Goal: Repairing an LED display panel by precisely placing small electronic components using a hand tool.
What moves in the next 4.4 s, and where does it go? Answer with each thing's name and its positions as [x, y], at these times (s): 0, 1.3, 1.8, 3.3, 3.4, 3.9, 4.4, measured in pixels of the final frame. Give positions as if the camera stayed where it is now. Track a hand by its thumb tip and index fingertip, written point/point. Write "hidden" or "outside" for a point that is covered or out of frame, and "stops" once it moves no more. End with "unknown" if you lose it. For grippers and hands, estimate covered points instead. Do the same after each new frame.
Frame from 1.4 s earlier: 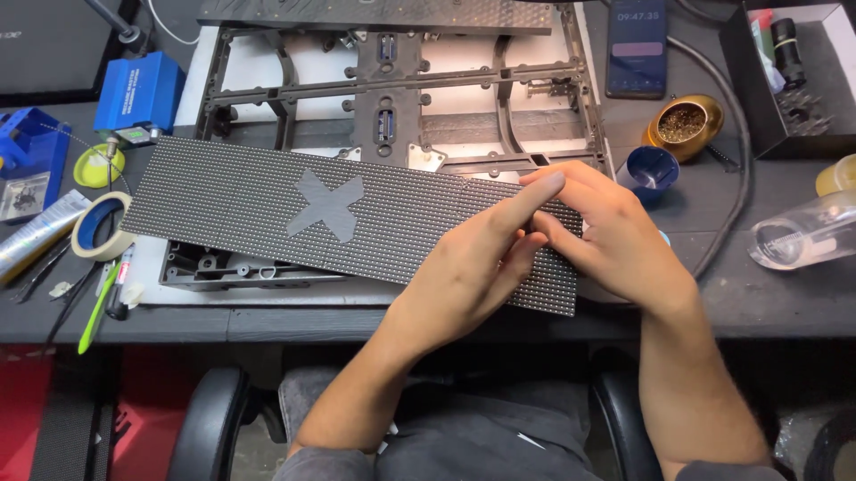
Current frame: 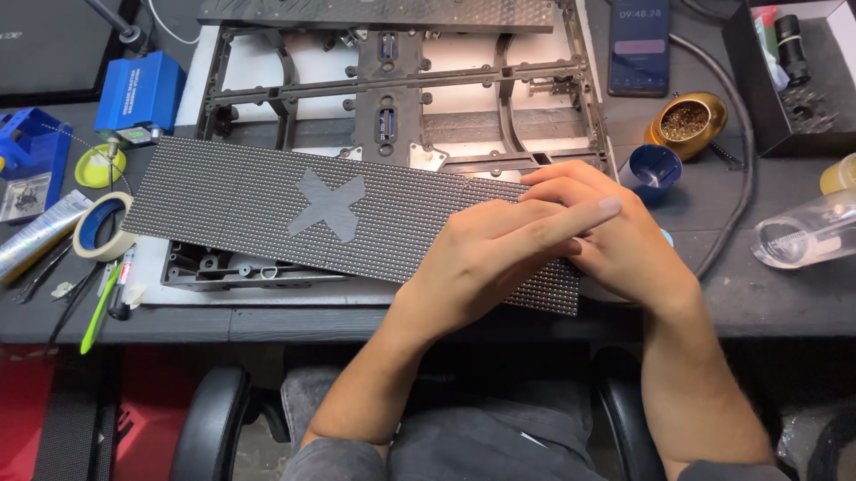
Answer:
left hand: [566, 238]/[603, 207] [561, 259]/[607, 226] [566, 258]/[594, 216] [554, 252]/[581, 210] [560, 247]/[572, 205] [562, 261]/[563, 195] [549, 253]/[557, 197]
right hand: [539, 231]/[525, 203] [543, 227]/[524, 204] [551, 261]/[521, 197] [543, 264]/[514, 210] [538, 260]/[517, 231] [534, 270]/[527, 239] [540, 262]/[540, 252]

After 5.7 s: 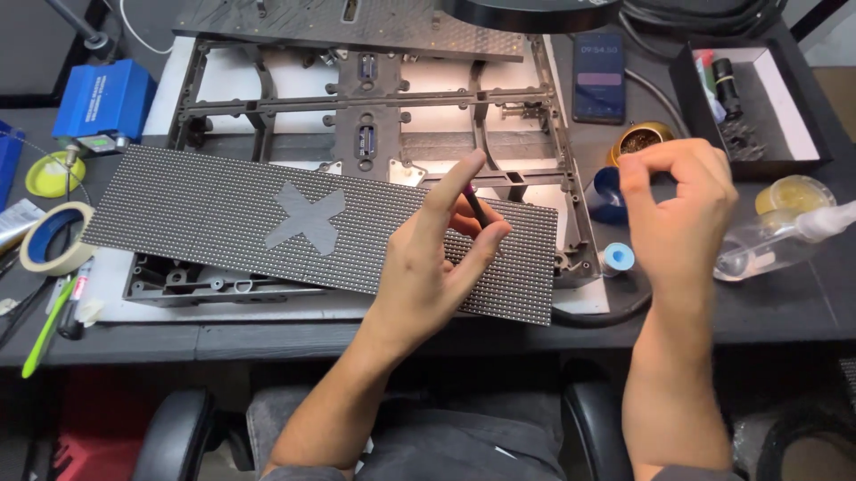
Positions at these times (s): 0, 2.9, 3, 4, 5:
left hand: [503, 231]/[475, 163] [558, 268]/[567, 234] [561, 278]/[587, 233] [561, 273]/[602, 234] [507, 224]/[475, 154]
right hand: [628, 161]/[628, 175] [566, 259]/[542, 222] [566, 271]/[542, 245] [548, 281]/[537, 240] [563, 231]/[571, 234]

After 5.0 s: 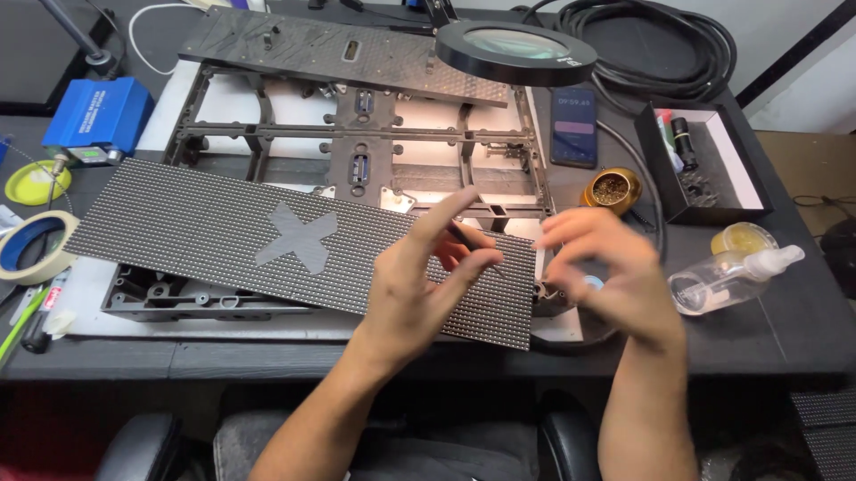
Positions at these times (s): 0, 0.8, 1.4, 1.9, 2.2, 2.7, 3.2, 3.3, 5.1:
small black screwdriver with purple cap: [461, 237] [526, 294] [476, 270] [396, 236] [377, 220] [373, 221] [394, 234] [392, 231] [334, 240]
square black mesh LED cover: [491, 290] [491, 290] [491, 290] [491, 290] [472, 285] [480, 272] [465, 266] [467, 265] hidden
left hand: [497, 254]/[472, 190] [535, 318]/[539, 256] [483, 285]/[490, 230] [407, 252]/[404, 195] [393, 233]/[386, 179] [381, 233]/[391, 180] [426, 251]/[420, 221] [433, 256]/[413, 226] [355, 250]/[348, 236]
right hand: [546, 264]/[553, 266] [538, 256]/[532, 234] [522, 297]/[523, 250] [534, 365]/[501, 267] [533, 361]/[503, 266] [550, 334]/[515, 249] [523, 274]/[517, 247] [519, 278]/[516, 238] [770, 173]/[782, 166]

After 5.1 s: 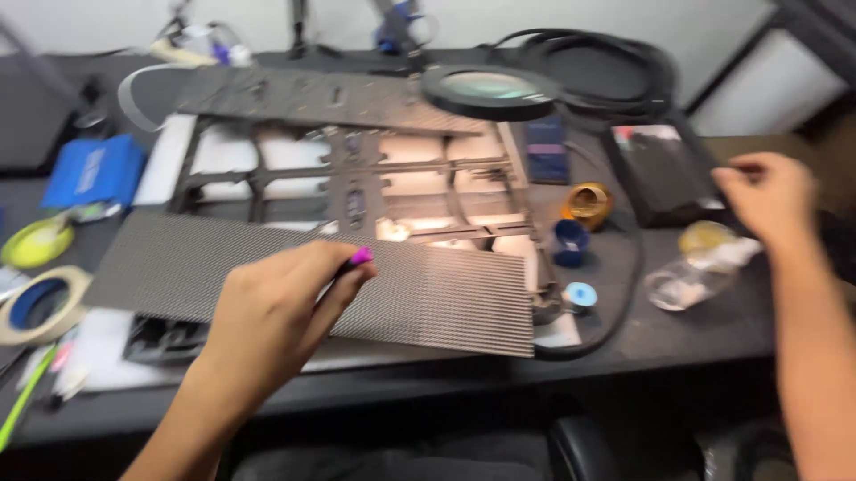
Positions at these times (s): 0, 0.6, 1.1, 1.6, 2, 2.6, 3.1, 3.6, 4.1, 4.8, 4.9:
small black screwdriver with purple cap: [346, 267] [255, 273] [372, 298] [395, 301] hidden hidden hidden hidden hidden hidden hidden
black round magnifying lamp: [490, 91] [490, 91] [490, 91] [490, 91] [490, 91] [490, 91] [367, 138] stops
left hand: [367, 274]/[358, 263] [279, 281]/[303, 269] [386, 326]/[368, 259] [401, 326]/[401, 269] [400, 330]/[425, 291] [406, 328]/[449, 293] [399, 330]/[437, 292] [395, 324]/[428, 282] [405, 332]/[439, 293] [419, 316]/[452, 304] [420, 318]/[453, 300]
right hand: [720, 172]/[730, 166] [562, 399]/[548, 330] [399, 352]/[402, 305] [409, 345]/[411, 303] [411, 335]/[418, 294] [543, 154]/[558, 119] [383, 174]/[373, 150] [449, 222]/[442, 216] [421, 346]/[427, 318] [407, 352]/[420, 303] [417, 356]/[419, 303]

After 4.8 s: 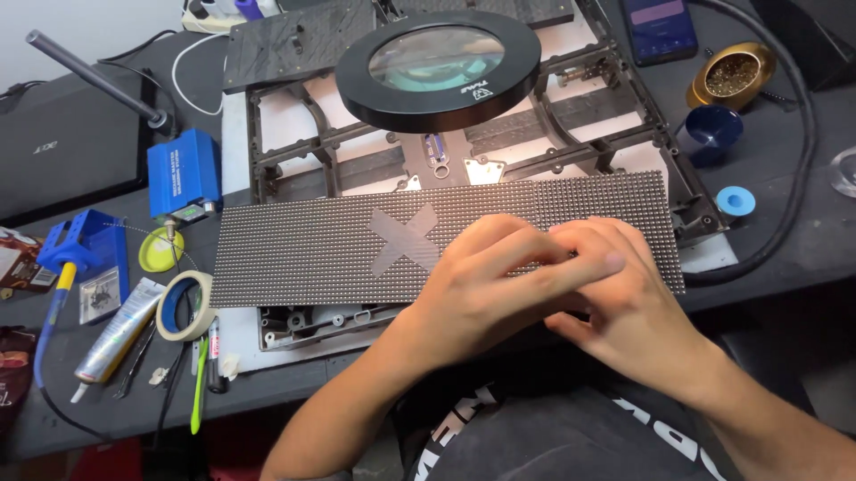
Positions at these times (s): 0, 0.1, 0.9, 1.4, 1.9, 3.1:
left hand: [566, 281]/[608, 261] [568, 284]/[608, 255] [547, 283]/[576, 252] [557, 289]/[581, 254] [542, 300]/[572, 262] [534, 285]/[545, 238]
right hand: [539, 310]/[544, 253] [548, 310]/[541, 252] [541, 305]/[547, 292] [541, 303]/[549, 282] [539, 300]/[544, 274] [531, 299]/[534, 290]

